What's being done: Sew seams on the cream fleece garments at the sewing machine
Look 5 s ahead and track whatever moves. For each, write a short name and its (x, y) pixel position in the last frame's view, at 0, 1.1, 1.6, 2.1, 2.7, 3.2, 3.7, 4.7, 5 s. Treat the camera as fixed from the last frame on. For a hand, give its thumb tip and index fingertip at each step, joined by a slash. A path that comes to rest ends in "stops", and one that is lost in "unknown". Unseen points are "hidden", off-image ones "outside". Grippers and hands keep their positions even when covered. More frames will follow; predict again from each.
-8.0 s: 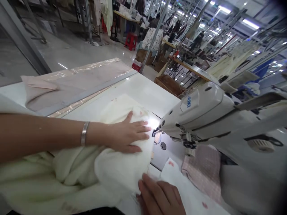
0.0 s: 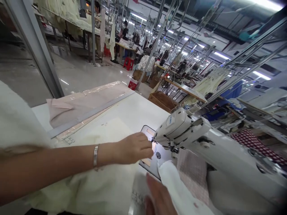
cream fleece garment: (85, 182) hidden hidden hidden hidden (77, 162) (91, 164) (92, 168) (90, 176)
left hand: (149, 148)/(148, 151) (154, 178)/(150, 182) unknown
right hand: (155, 188)/(154, 168) (176, 177)/(191, 169) unknown

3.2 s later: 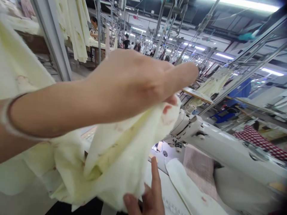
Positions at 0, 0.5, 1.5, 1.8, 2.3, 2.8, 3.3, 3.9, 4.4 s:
cream fleece garment: (103, 152) (110, 157) (111, 161) (109, 168) (117, 157) (120, 154) (121, 153) (117, 143) (119, 144)
right hand: (135, 184)/(155, 160) (145, 177)/(143, 168) (143, 175)/(136, 173) (144, 176)/(140, 174) (153, 167)/(149, 167) (160, 170)/(153, 169) (156, 166)/(151, 164) (154, 148)/(148, 143) (128, 122)/(129, 117)

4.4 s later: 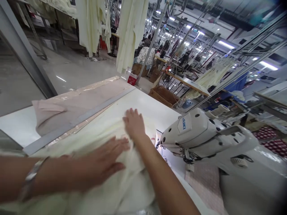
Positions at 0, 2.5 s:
cream fleece garment: (103, 155) (114, 173)
left hand: (118, 163)/(128, 142) outside
right hand: (118, 123)/(120, 115) (162, 175)/(156, 160)

